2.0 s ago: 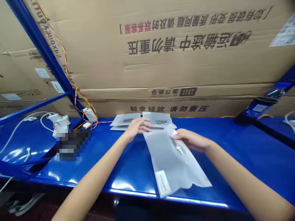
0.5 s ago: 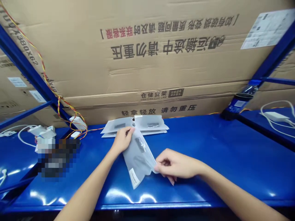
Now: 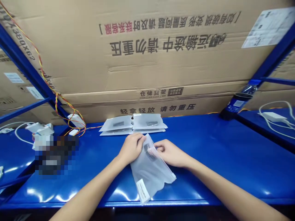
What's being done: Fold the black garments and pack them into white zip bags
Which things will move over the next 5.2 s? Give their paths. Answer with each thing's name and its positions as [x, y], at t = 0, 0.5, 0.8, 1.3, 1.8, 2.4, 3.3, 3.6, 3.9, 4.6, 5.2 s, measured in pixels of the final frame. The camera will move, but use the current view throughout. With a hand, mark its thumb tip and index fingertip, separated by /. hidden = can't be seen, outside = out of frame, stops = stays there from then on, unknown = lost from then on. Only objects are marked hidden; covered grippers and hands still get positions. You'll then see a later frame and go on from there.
white zip bag: [150, 169] [133, 162] [119, 166] [105, 161] stops
black garment: hidden [169, 132] [166, 157] [169, 158] [183, 158] [168, 154] [178, 171] [178, 187] [171, 175] [180, 180] [176, 171]
left hand: [145, 136]/[144, 145] [128, 133]/[127, 139] [117, 136]/[116, 141] [155, 158]/[157, 154] [169, 166]/[169, 153] [144, 154]/[142, 152] [159, 162]/[161, 158] [156, 152]/[158, 154] [156, 136]/[153, 140] [161, 184]/[165, 185] [138, 174]/[137, 176]
right hand: [147, 154]/[155, 159] [167, 136]/[168, 133] [170, 165]/[178, 149] [174, 152]/[171, 151] [191, 158]/[195, 148] [197, 146]/[199, 145] [201, 159]/[193, 150] [205, 152]/[198, 150] [184, 130]/[183, 135] [215, 182]/[212, 178] [229, 180]/[222, 175]

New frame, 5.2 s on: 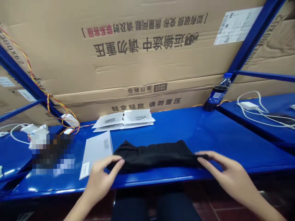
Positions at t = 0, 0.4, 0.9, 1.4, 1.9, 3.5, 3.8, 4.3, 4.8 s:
white zip bag: [97, 153] [97, 153] [97, 153] [97, 153] [97, 153] [128, 155] [142, 154] [127, 154] [129, 162]
black garment: [157, 157] [158, 151] [164, 147] [154, 150] [152, 149] hidden [139, 187] [135, 167] hidden
left hand: [122, 159]/[123, 162] [131, 147]/[138, 145] [153, 166]/[155, 154] [153, 168]/[155, 155] [145, 166]/[152, 163] [119, 168]/[135, 155] [135, 173]/[144, 153] [127, 170]/[144, 149] [118, 183]/[126, 179]
right hand: [197, 159]/[194, 157] [178, 141]/[180, 140] [189, 127]/[191, 127] [174, 143]/[180, 144] [161, 139]/[159, 136] unknown

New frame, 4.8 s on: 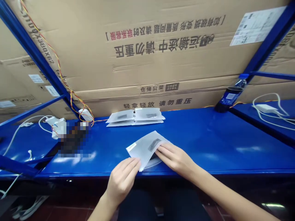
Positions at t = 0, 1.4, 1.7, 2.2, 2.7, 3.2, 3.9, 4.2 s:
white zip bag: [147, 149] [159, 129] [174, 114] [177, 115] stops
white zip bag: [148, 114] [148, 114] [148, 114] [148, 113] [162, 149] [153, 146] [139, 136] [145, 143]
left hand: [134, 169]/[142, 165] [145, 157]/[146, 148] [149, 160]/[151, 153] [148, 160]/[152, 152] [127, 125]/[129, 125] [152, 126]/[150, 133] [140, 118]/[138, 115] [146, 122]/[146, 128]
right hand: [159, 154]/[153, 153] [173, 129]/[159, 124] [178, 116]/[170, 111] [152, 116]/[152, 115] [158, 130]/[162, 132] [151, 124]/[156, 132] [148, 130]/[155, 136] [147, 129]/[152, 130]

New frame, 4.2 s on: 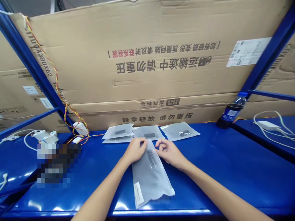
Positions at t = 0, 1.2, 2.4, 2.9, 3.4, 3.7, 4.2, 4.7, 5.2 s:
white zip bag: [150, 175] [115, 178] [108, 172] stops
black garment: hidden [172, 173] [180, 167] [177, 162] [173, 162] [180, 170] [188, 182] [176, 189] [172, 184]
left hand: [148, 141]/[148, 148] [122, 144]/[122, 144] [159, 173]/[161, 165] [143, 170]/[145, 164] [145, 157]/[145, 158] [141, 181]/[147, 187] [165, 170]/[170, 169] [156, 151]/[156, 154] [155, 146]/[152, 146]
right hand: [150, 151]/[155, 151] [176, 176]/[181, 161] [198, 161]/[200, 158] [211, 156]/[212, 153] [200, 150]/[201, 149] [233, 180]/[230, 178] [214, 174]/[205, 164] [195, 148]/[190, 148] [183, 142]/[184, 144]

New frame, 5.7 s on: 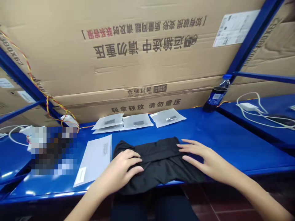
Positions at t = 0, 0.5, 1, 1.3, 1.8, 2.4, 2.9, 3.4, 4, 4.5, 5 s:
white zip bag: [95, 159] [95, 159] [95, 159] [95, 159] [95, 159] [95, 159] [95, 159] [117, 155] [141, 156] [138, 152] [140, 155]
black garment: [157, 164] [157, 161] [153, 154] [158, 152] [153, 152] [160, 152] [145, 158] [163, 181] [138, 190] [142, 181] [145, 174]
left hand: [141, 167]/[144, 164] [118, 179]/[124, 177] [129, 150]/[133, 146] [156, 171]/[158, 158] [147, 173]/[152, 165] [136, 176]/[142, 170] [114, 158]/[111, 153] [105, 175]/[122, 162] [135, 177]/[144, 155] [131, 172]/[151, 154] [128, 177]/[146, 161]
right hand: [184, 158]/[179, 153] [201, 170]/[194, 165] [174, 142]/[176, 142] [181, 137]/[183, 137] [158, 149]/[160, 147] [171, 142]/[175, 141] [142, 171]/[141, 151] [169, 180]/[155, 164] [145, 183]/[133, 177] [146, 157]/[139, 156] [146, 161]/[137, 156]

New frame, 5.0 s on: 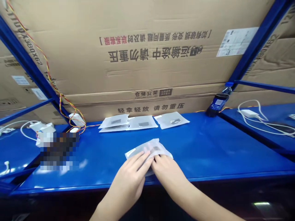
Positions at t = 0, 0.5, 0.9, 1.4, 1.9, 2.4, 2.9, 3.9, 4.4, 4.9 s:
white zip bag: [150, 152] [156, 156] [160, 155] [151, 159] [154, 154] [173, 115] stops
white zip bag: [142, 123] [142, 123] [142, 123] [142, 123] [142, 123] [142, 123] [143, 121] [142, 152] [144, 161] [136, 143]
left hand: [138, 172]/[155, 157] [137, 177]/[146, 169] [140, 176]/[147, 170] [130, 179]/[137, 180] [137, 169]/[143, 170] [137, 161]/[139, 158] [134, 128]/[136, 130] [140, 128]/[139, 135] [143, 130]/[138, 138] [130, 121]/[129, 126]
right hand: [153, 160]/[143, 154] [168, 175]/[165, 176] [150, 181]/[142, 179] [180, 157]/[175, 156] [160, 159]/[150, 153] [177, 120]/[169, 114] [168, 126]/[166, 126] [142, 131]/[145, 132] [142, 132]/[145, 137] [148, 143]/[151, 143]

